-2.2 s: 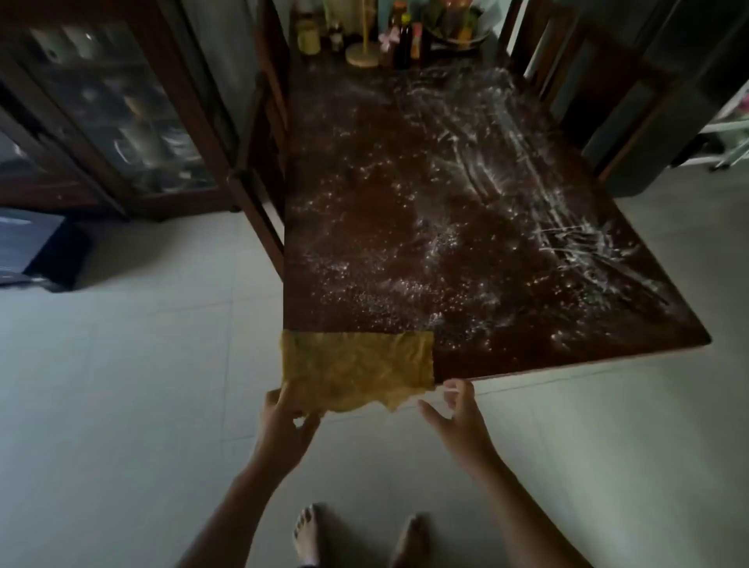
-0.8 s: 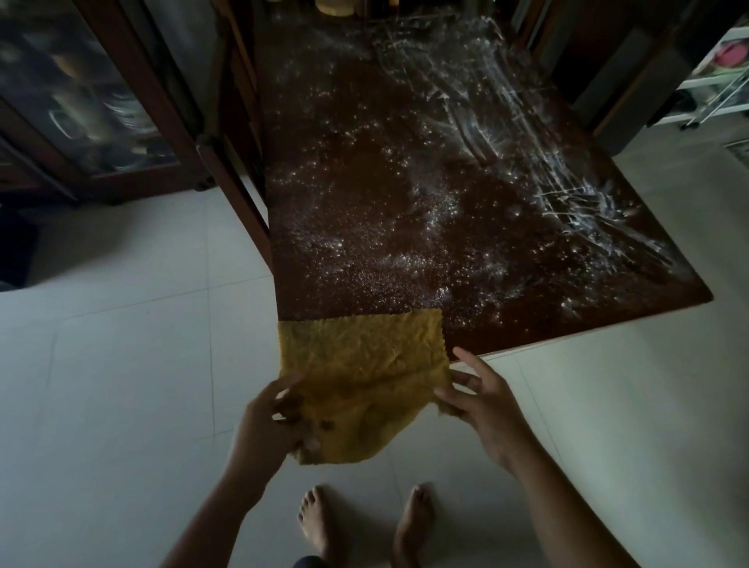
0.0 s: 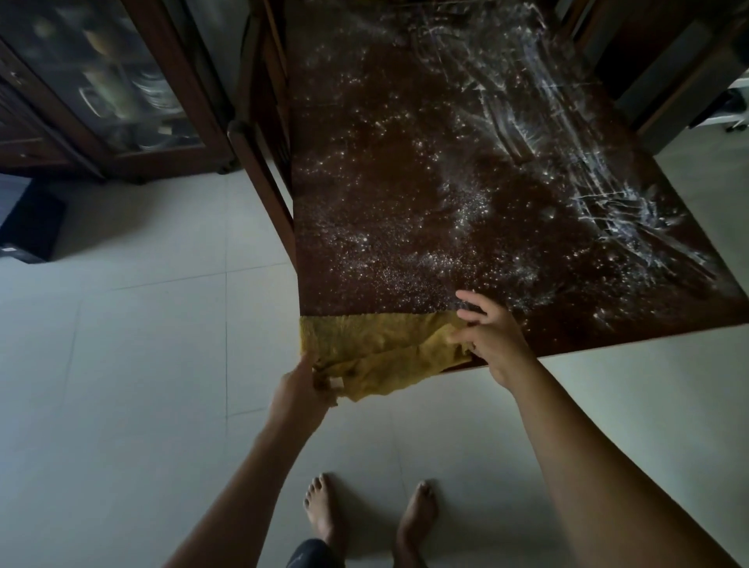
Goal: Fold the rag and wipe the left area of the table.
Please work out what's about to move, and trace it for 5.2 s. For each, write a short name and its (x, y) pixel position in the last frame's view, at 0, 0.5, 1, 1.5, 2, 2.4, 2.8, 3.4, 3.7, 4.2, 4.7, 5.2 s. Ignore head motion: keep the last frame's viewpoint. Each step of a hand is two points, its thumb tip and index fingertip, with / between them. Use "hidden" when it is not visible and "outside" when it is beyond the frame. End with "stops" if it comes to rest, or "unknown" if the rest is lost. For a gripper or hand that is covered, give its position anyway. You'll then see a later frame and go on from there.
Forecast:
yellow rag: (384, 351) (386, 339) (390, 334) (383, 336) (439, 334) (431, 340) (427, 322) (434, 323) (402, 307) (363, 284) (366, 316) (324, 286)
left hand: (342, 388)/(326, 362) (314, 321)/(307, 326) (309, 365)/(298, 355) (350, 344)/(327, 318) (399, 346)/(396, 314) (362, 343)/(344, 303) (363, 343)/(347, 305) (364, 342)/(348, 303) (364, 343)/(345, 302) (359, 346)/(333, 302) (355, 359)/(322, 298) (359, 351)/(297, 300)
right hand: (446, 340)/(453, 293) (464, 317)/(464, 290) (337, 340)/(314, 319) (372, 302)/(360, 297) (461, 328)/(448, 307) (415, 368)/(407, 341) (411, 346)/(400, 321) (430, 347)/(413, 326) (386, 330)/(376, 310) (346, 307)/(333, 286) (378, 341)/(349, 325) (329, 307)/(305, 303)

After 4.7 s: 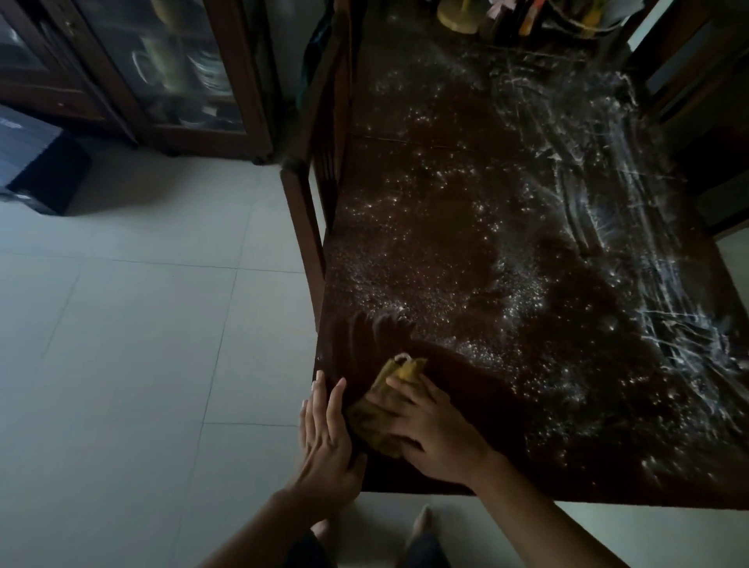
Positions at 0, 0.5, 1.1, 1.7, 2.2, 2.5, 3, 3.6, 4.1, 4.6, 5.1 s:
yellow rag: (386, 403) (345, 354) (415, 410) (468, 339) (459, 342) (451, 341) (470, 340) (490, 415) (510, 407) (470, 394) (382, 375)
left hand: (363, 452)/(342, 377) (370, 446)/(313, 372) (370, 438)/(337, 372) (412, 431)/(387, 357) (413, 433)/(388, 357) (391, 423)/(366, 358) (386, 425)/(368, 363) (434, 412)/(441, 364) (446, 414)/(442, 359) (356, 402)/(373, 353) (321, 396)/(335, 346)
right hand: (393, 437)/(365, 411) (346, 382)/(320, 370) (422, 442)/(391, 421) (461, 362)/(442, 336) (437, 369)/(427, 339) (438, 361)/(426, 331) (445, 354)/(445, 326) (480, 437)/(470, 405) (503, 427)/(489, 397) (471, 421)/(451, 392) (383, 402)/(364, 379)

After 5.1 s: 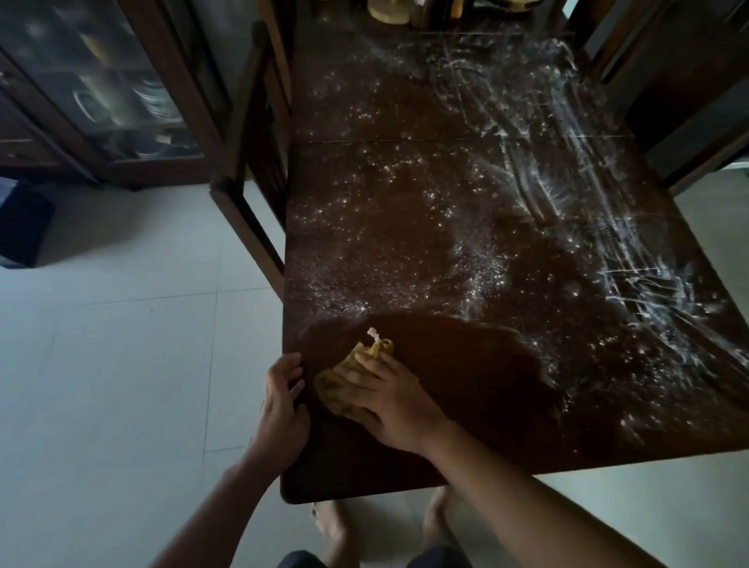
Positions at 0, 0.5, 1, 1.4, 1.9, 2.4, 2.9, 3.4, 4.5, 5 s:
yellow rag: (350, 379) (322, 384) (389, 438) (388, 383) (324, 366) (355, 351) (411, 344) (554, 414) (541, 348) (592, 397)
left hand: (291, 410)/(297, 358) (270, 421)/(277, 373) (326, 402)/(327, 359) (332, 400)/(325, 360) (294, 404)/(289, 371) (379, 359)/(363, 324) (420, 361)/(417, 323) (547, 432)/(561, 411) (528, 369)/(547, 330) (593, 421)/(598, 390)
right hand: (353, 406)/(332, 386) (325, 410)/(301, 386) (399, 467)/(371, 443) (378, 412)/(359, 383) (310, 398)/(294, 364) (459, 417)/(450, 381) (497, 452)/(483, 418) (635, 464)/(623, 438) (621, 470)/(610, 437) (640, 460)/(662, 432)

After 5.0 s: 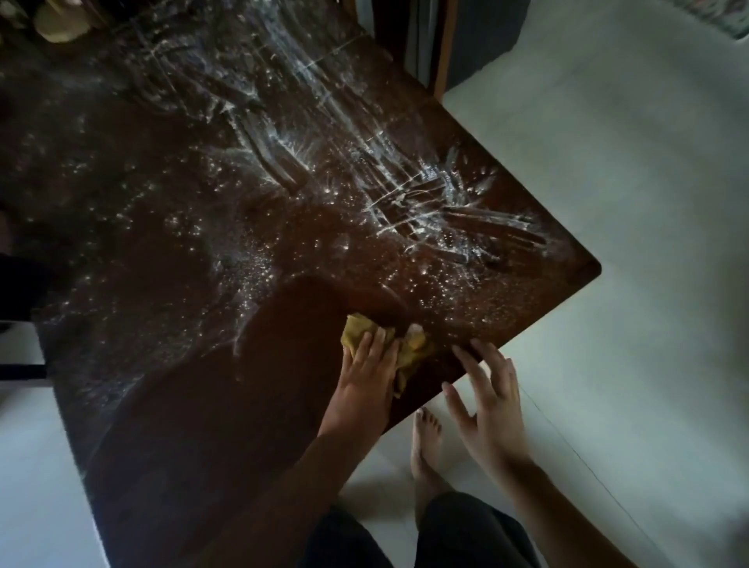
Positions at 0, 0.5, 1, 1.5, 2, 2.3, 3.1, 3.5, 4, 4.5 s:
yellow rag: (385, 349) (416, 281) (470, 279) (507, 260) (548, 255) (530, 235) (517, 214) (491, 196) (477, 229) (379, 226)
left hand: (388, 375)/(393, 336) (416, 293)/(417, 266) (469, 291)/(477, 262) (503, 270)/(518, 245) (545, 264)/(558, 241) (531, 251)/(532, 229) (511, 225)/(529, 194) (486, 213)/(503, 184) (463, 247)/(492, 223) (382, 252)/(386, 210)
right hand: (446, 386)/(458, 347) (500, 345)/(534, 314) (534, 340)/(548, 311) (557, 311)/(593, 282) (583, 284)/(594, 259) (583, 284)/(595, 260) (576, 269)/(584, 242) (558, 256)/(573, 235) (538, 235)/(555, 222) (502, 226)/(521, 191)

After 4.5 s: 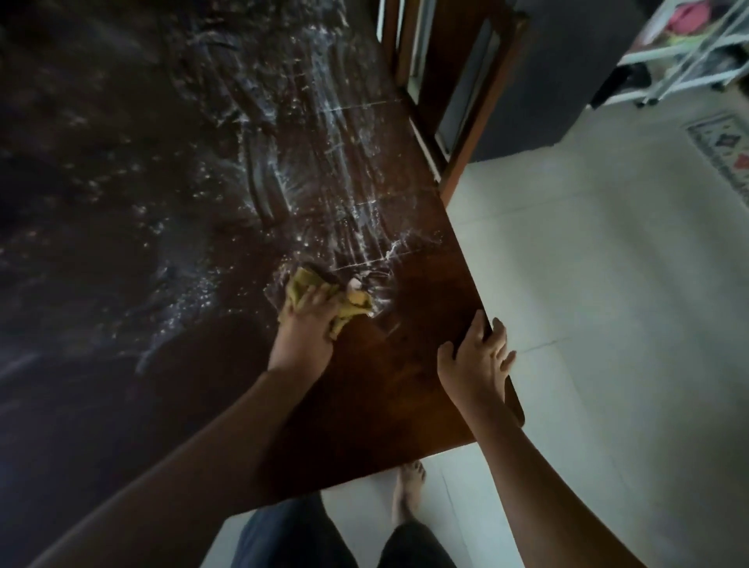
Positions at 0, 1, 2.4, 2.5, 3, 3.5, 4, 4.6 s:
yellow rag: (328, 297) (376, 323) (253, 346) (326, 328) (376, 352) (369, 268) (399, 278) (309, 335)
left hand: (320, 324)/(341, 284) (379, 349)/(391, 305) (274, 371)/(255, 326) (338, 358)/(334, 312) (383, 392)/(390, 348) (368, 284)/(374, 249) (402, 293)/(416, 263) (312, 363)/(326, 322)
right hand: (448, 340)/(480, 312) (448, 334)/(430, 305) (433, 345)/(428, 313) (435, 343)/(430, 311) (452, 329)/(440, 303) (462, 328)/(448, 303) (466, 326)/(452, 301) (458, 336)/(450, 302)

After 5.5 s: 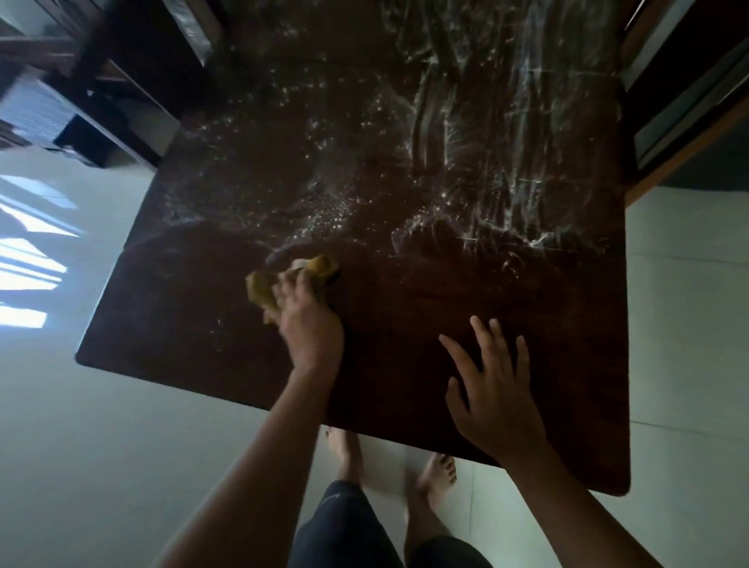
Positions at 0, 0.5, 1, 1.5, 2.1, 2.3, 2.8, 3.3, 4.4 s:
yellow rag: (290, 286) (341, 258) (375, 258) (260, 291) (332, 271) (227, 280) (150, 231) (153, 247) (230, 223)
left hand: (307, 309)/(302, 271) (348, 287)/(351, 242) (358, 283)/(383, 250) (253, 326)/(269, 291) (339, 305)/(343, 264) (223, 319)/(233, 272) (141, 255)/(158, 220) (148, 279)/(161, 243) (219, 247)/(243, 215)
right hand: (457, 379)/(451, 337) (477, 364)/(481, 325) (503, 357)/(525, 323) (463, 364)/(463, 331) (387, 356)/(376, 324) (381, 358)/(369, 321) (256, 339)/(245, 307) (249, 331)/(240, 302) (255, 322)/(250, 289)

